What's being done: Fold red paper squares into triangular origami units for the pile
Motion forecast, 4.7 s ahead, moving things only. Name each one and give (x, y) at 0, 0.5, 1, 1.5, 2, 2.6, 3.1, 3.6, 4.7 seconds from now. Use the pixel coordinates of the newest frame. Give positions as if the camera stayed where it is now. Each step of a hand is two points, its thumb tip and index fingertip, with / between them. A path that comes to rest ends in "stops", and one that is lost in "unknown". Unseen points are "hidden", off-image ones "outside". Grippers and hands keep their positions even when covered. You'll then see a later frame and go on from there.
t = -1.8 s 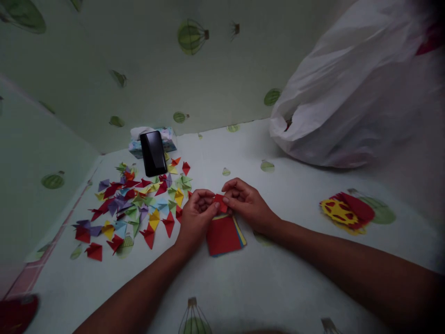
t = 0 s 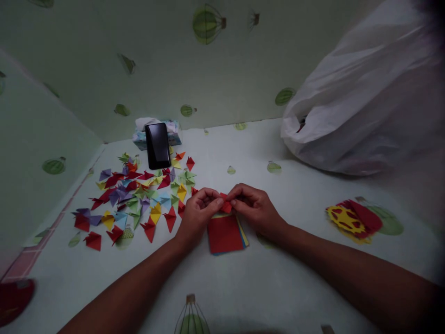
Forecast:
left hand: (223, 199)/(220, 199) (223, 200)/(218, 198) (221, 200)/(223, 199) (224, 201)/(219, 195) (217, 192)/(217, 190) (225, 198)/(223, 206) stops
right hand: (230, 202)/(228, 203) (231, 192)/(230, 198) (230, 192)/(232, 203) (227, 197)/(230, 205) (228, 195)/(233, 202) (226, 199)/(233, 206) (227, 199)/(233, 206) (228, 195)/(234, 205) (225, 200)/(230, 208)

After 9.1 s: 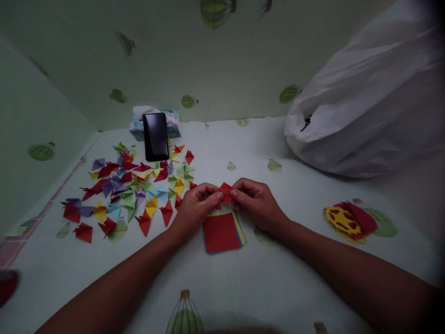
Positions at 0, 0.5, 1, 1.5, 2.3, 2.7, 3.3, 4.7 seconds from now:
small folded red origami paper: (225, 193) (224, 194) (226, 204) (227, 202) (221, 190) (225, 200) stops
right hand: (229, 192)/(234, 199) (228, 193)/(231, 201) (226, 197)/(229, 207) (224, 194)/(232, 205) (232, 185)/(231, 194) (226, 197)/(230, 197) (230, 198)/(230, 197) (235, 200)/(231, 203)

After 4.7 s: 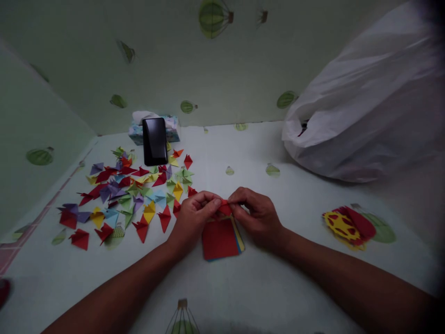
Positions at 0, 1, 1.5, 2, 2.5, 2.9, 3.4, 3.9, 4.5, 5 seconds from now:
right hand: (234, 205)/(229, 209) (229, 201)/(230, 200) (228, 203)/(229, 203) (227, 200)/(230, 198) (227, 199)/(230, 198) (228, 200)/(230, 199) (227, 203)/(227, 204) (226, 203)/(227, 203) (227, 200)/(231, 205) (227, 198)/(230, 204)

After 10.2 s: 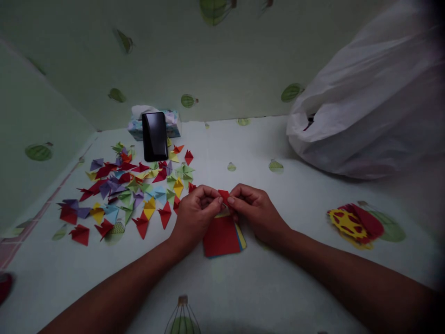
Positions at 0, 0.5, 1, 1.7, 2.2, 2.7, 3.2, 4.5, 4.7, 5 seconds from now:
small folded red origami paper: (224, 196) (223, 197) (222, 196) (222, 199) (219, 199) (220, 195) (223, 202) (223, 205) (221, 200) (224, 197)
left hand: (224, 198)/(220, 200) (224, 198)/(218, 200) (221, 198)/(217, 200) (225, 196)/(219, 188) (221, 194)/(217, 184) (218, 192)/(214, 182) (227, 197)/(221, 200) (225, 195)/(223, 207) (220, 191)/(221, 201) (227, 196)/(219, 193)

